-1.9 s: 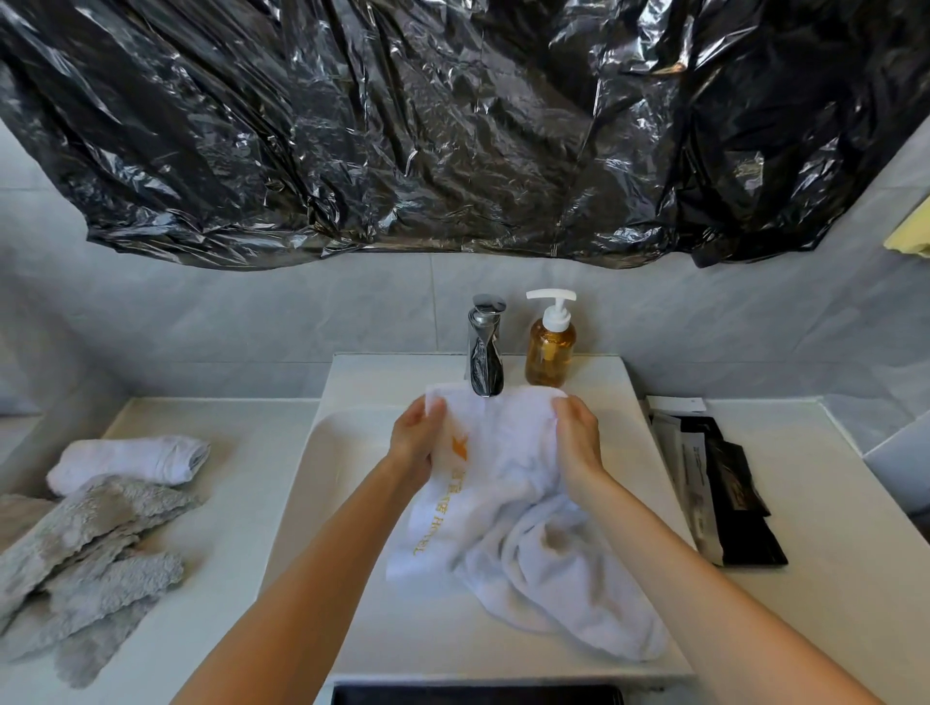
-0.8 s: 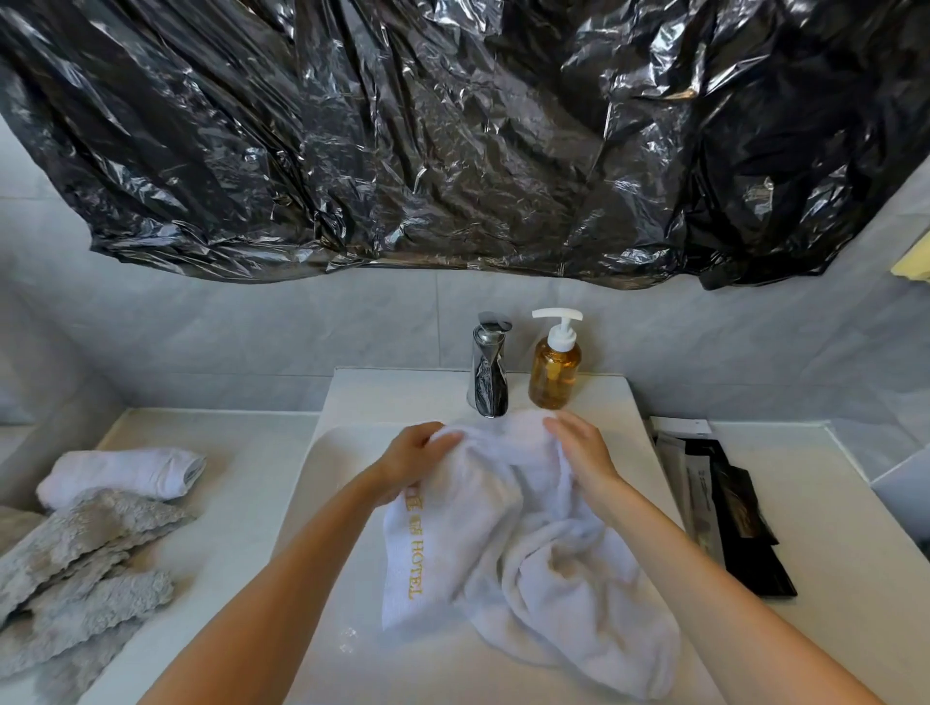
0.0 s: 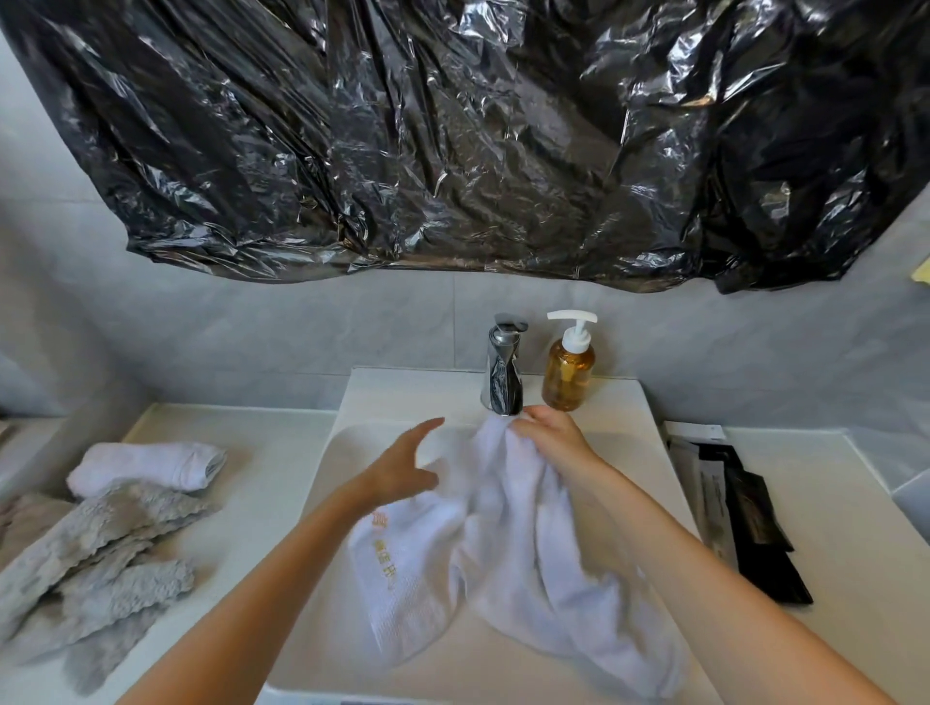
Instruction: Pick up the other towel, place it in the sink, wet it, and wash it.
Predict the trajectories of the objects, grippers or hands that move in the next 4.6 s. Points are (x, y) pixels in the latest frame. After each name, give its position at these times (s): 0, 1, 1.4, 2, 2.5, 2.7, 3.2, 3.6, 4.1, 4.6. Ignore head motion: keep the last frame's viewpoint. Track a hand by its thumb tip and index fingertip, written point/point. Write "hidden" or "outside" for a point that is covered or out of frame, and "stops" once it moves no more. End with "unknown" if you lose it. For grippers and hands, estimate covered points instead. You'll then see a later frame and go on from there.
white towel with gold lettering: (501, 541) (472, 521) (488, 519) (494, 502) (488, 514) (460, 523) (459, 532) (447, 504) (475, 505) (477, 520)
left hand: (428, 478)/(439, 420) (438, 441)/(437, 444) (469, 407)/(471, 436) (467, 408)/(477, 406) (449, 415)/(465, 424) (415, 422)/(432, 438) (458, 438)/(461, 434) (408, 397)/(402, 404) (461, 411)/(465, 430) (480, 438)/(473, 421)
right hand: (511, 429)/(515, 429) (552, 451)/(555, 452) (569, 441)/(574, 444) (580, 414)/(578, 420) (561, 422)/(558, 427) (512, 425)/(506, 431) (506, 488)/(498, 473) (510, 418)/(526, 437) (565, 400)/(552, 405) (578, 427)/(577, 413)

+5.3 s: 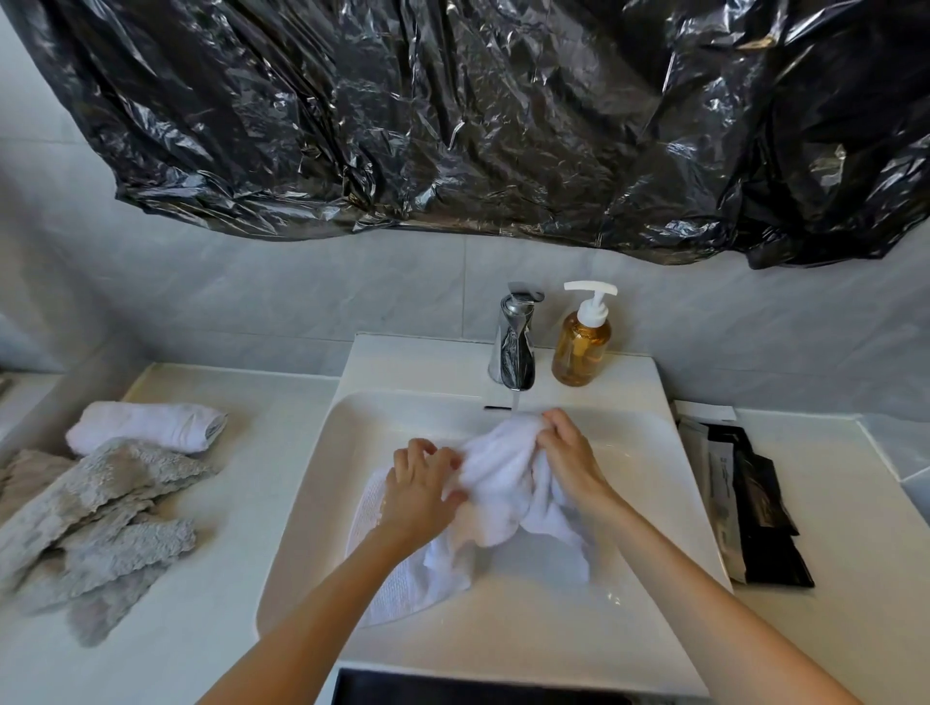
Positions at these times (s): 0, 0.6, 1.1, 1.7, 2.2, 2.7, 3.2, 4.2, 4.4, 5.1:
white towel with gold lettering: (480, 509) (502, 520) (506, 499) (509, 497) (483, 491) (504, 501) (505, 508) (535, 476) (529, 491) (527, 490)
left hand: (462, 491)/(450, 457) (456, 431)/(462, 438) (484, 416)/(480, 421) (504, 392)/(499, 418) (439, 418)/(442, 434) (491, 381)/(502, 404) (510, 434)/(521, 423) (478, 406)/(478, 405) (487, 399)/(520, 408) (473, 396)/(491, 393)
right hand: (541, 435)/(538, 438) (545, 450)/(538, 446) (560, 422)/(551, 424) (552, 391)/(535, 426) (515, 403)/(511, 417) (555, 371)/(536, 389) (524, 416)/(527, 430) (589, 394)/(594, 408) (547, 394)/(540, 415) (516, 422)/(522, 428)

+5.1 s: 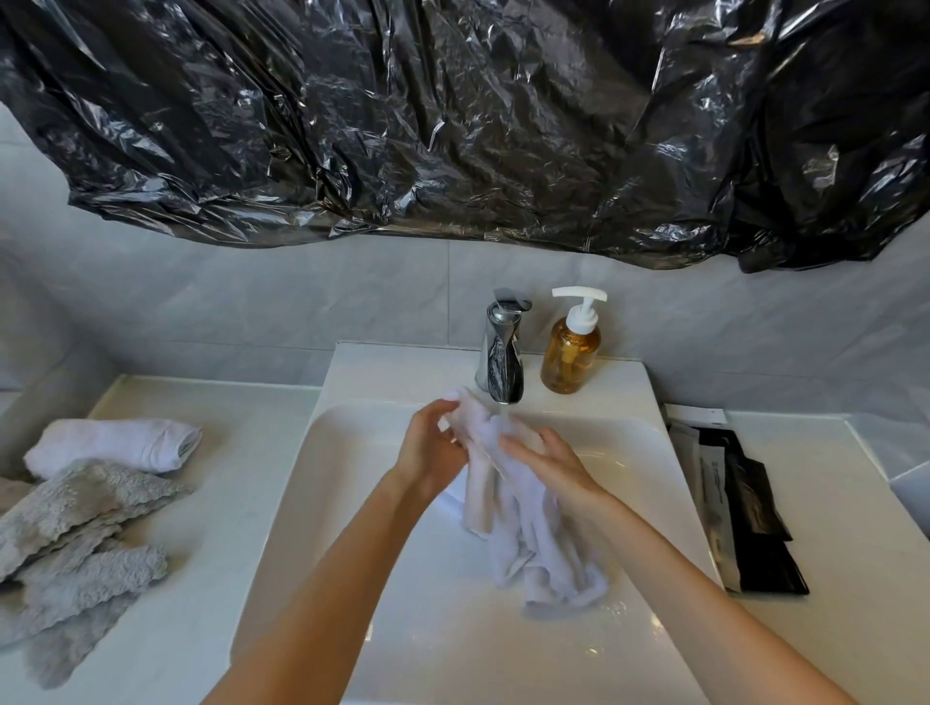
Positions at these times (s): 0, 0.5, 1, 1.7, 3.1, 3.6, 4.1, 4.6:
white towel with gold lettering: (517, 506) (512, 507) (506, 506) (491, 500) (490, 495) (496, 496) (472, 488) (486, 492)
left hand: (460, 408)/(479, 404) (505, 427)/(515, 415) (422, 385)/(423, 420) (473, 385)/(460, 417) (469, 424)/(482, 439) (461, 392)/(460, 425) (453, 519)/(447, 445) (438, 456)/(435, 457)
right hand: (504, 434)/(511, 440) (553, 419)/(560, 427) (503, 452)/(538, 469) (497, 422)/(501, 462) (488, 412)/(485, 439) (547, 409)/(553, 442) (505, 517)/(508, 465) (517, 458)/(516, 463)

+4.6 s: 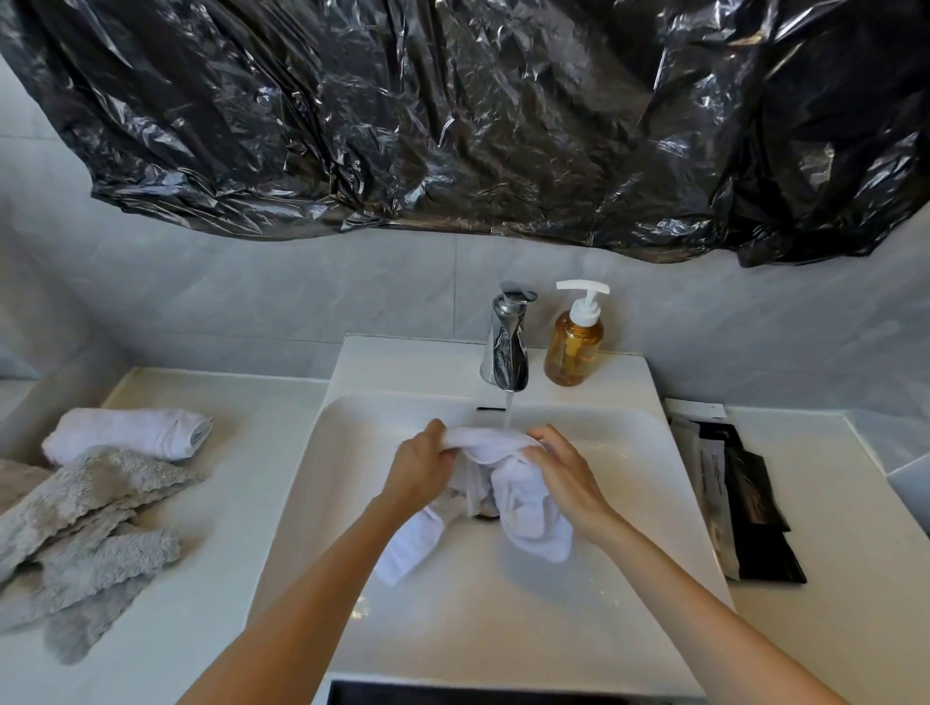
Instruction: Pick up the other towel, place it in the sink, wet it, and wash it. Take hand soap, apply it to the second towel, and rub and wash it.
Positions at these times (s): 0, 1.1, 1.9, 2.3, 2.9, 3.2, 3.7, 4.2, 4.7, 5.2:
white towel with gold lettering: (491, 480) (448, 464) (536, 497) (516, 482) (514, 493) (525, 487) (509, 528) stops
amber soap pump bottle: (574, 343) (574, 343) (574, 343) (574, 343) (574, 343) (574, 343) (574, 343) (574, 343) (574, 343) (585, 359)
left hand: (445, 445)/(441, 446) (437, 384)/(435, 399) (502, 529)/(485, 481) (484, 445)/(494, 444) (496, 412)/(502, 421) (493, 396)/(493, 424) (474, 473)/(472, 440) (484, 449)/(483, 419) (488, 431)/(494, 409) (493, 424)/(503, 404)
right hand: (521, 445)/(520, 450) (495, 392)/(477, 410) (561, 470)/(533, 426) (530, 468)/(526, 444) (533, 424)/(513, 443) (518, 417)/(508, 445) (546, 377)/(546, 328) (533, 379)/(512, 320) (568, 360)/(613, 329) (554, 365)/(590, 338)

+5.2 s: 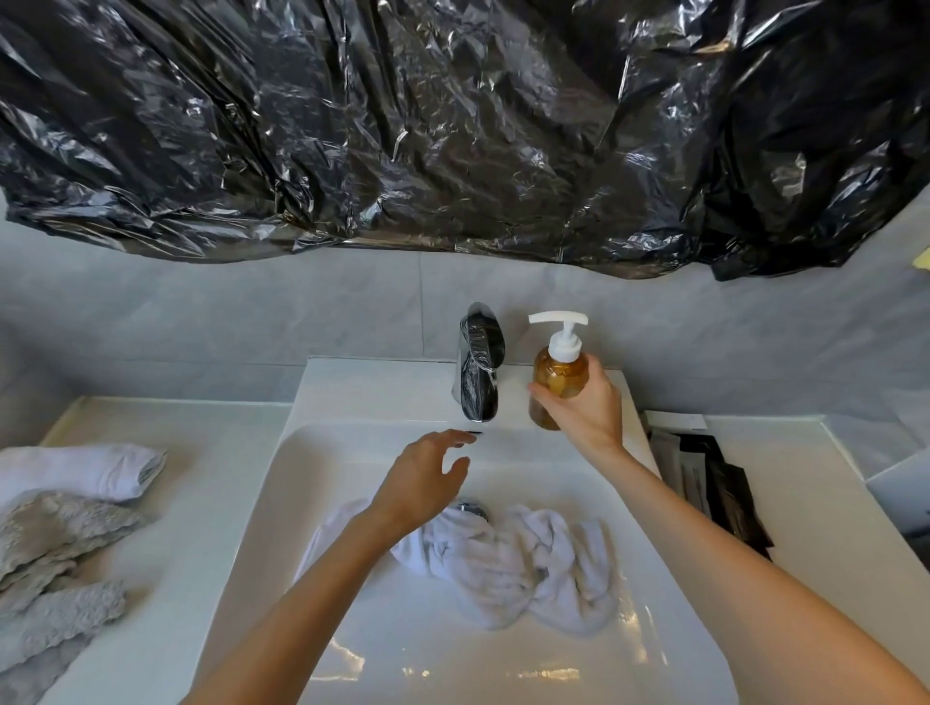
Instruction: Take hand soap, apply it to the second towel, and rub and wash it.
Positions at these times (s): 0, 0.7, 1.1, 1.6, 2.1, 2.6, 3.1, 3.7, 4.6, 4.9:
amber soap pump bottle: (558, 382) (587, 541) (572, 544) (566, 528) (564, 528) (646, 517) (664, 523) (670, 499) (557, 373) (535, 359)
left hand: (463, 453)/(475, 431) (514, 431)/(536, 444) (530, 417)/(563, 434) (530, 426)/(562, 433) (541, 428)/(573, 437) (609, 408)/(644, 426) (638, 416)/(661, 418) (620, 388)/(640, 398) (457, 453)/(475, 459) (438, 444)/(453, 444)
right hand: (528, 386)/(565, 357) (549, 552)/(582, 473) (534, 549)/(555, 474) (536, 544)/(557, 476) (537, 550)/(559, 487) (612, 525)/(631, 463) (622, 544)/(651, 480) (620, 514)/(647, 453) (519, 359)/(565, 333) (503, 353)/(542, 327)

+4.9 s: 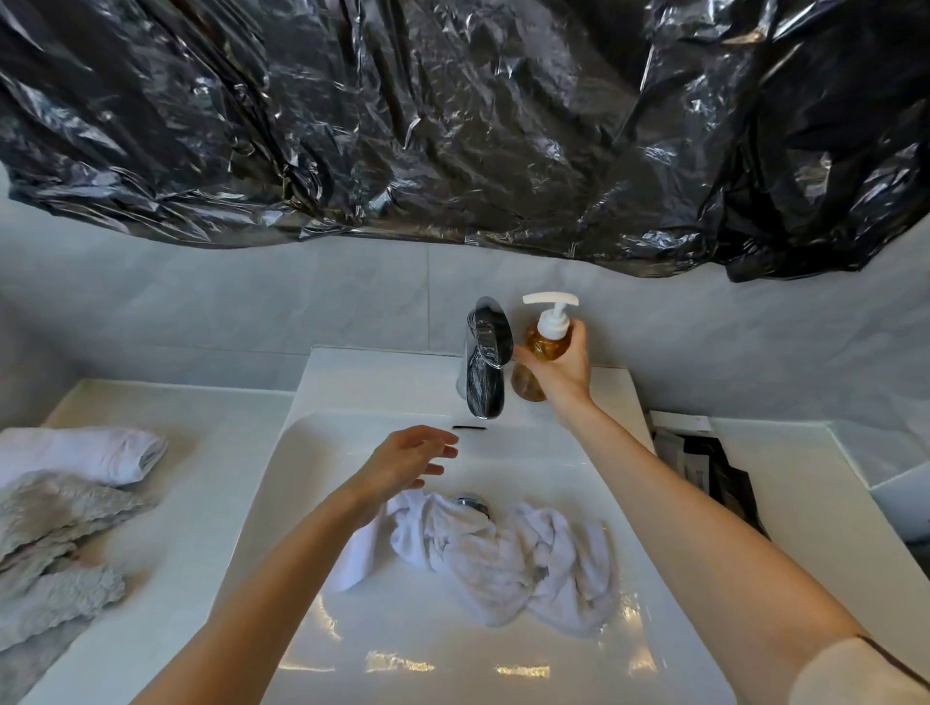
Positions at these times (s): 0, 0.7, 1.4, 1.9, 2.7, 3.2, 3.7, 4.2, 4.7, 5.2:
white towel with gold lettering: (487, 557) (481, 562) (446, 547) (481, 556) (480, 544) (470, 585) (477, 580) (483, 549) (473, 549) (492, 590)
left hand: (441, 438)/(457, 439) (463, 548)/(471, 503) (427, 456)/(421, 457) (434, 544)/(461, 484) (442, 459)/(442, 490) (457, 447)/(454, 489) (459, 460)/(464, 493) (495, 431)/(497, 453) (491, 405)/(471, 442) (477, 449)/(506, 483)
right hand: (509, 349)/(549, 324) (524, 555)/(514, 521) (495, 582)/(486, 521) (525, 485)/(531, 504) (514, 480)/(533, 509) (485, 475)/(487, 518) (492, 469)/(495, 503) (521, 442)/(519, 477) (523, 499)/(503, 499) (515, 436)/(493, 477)

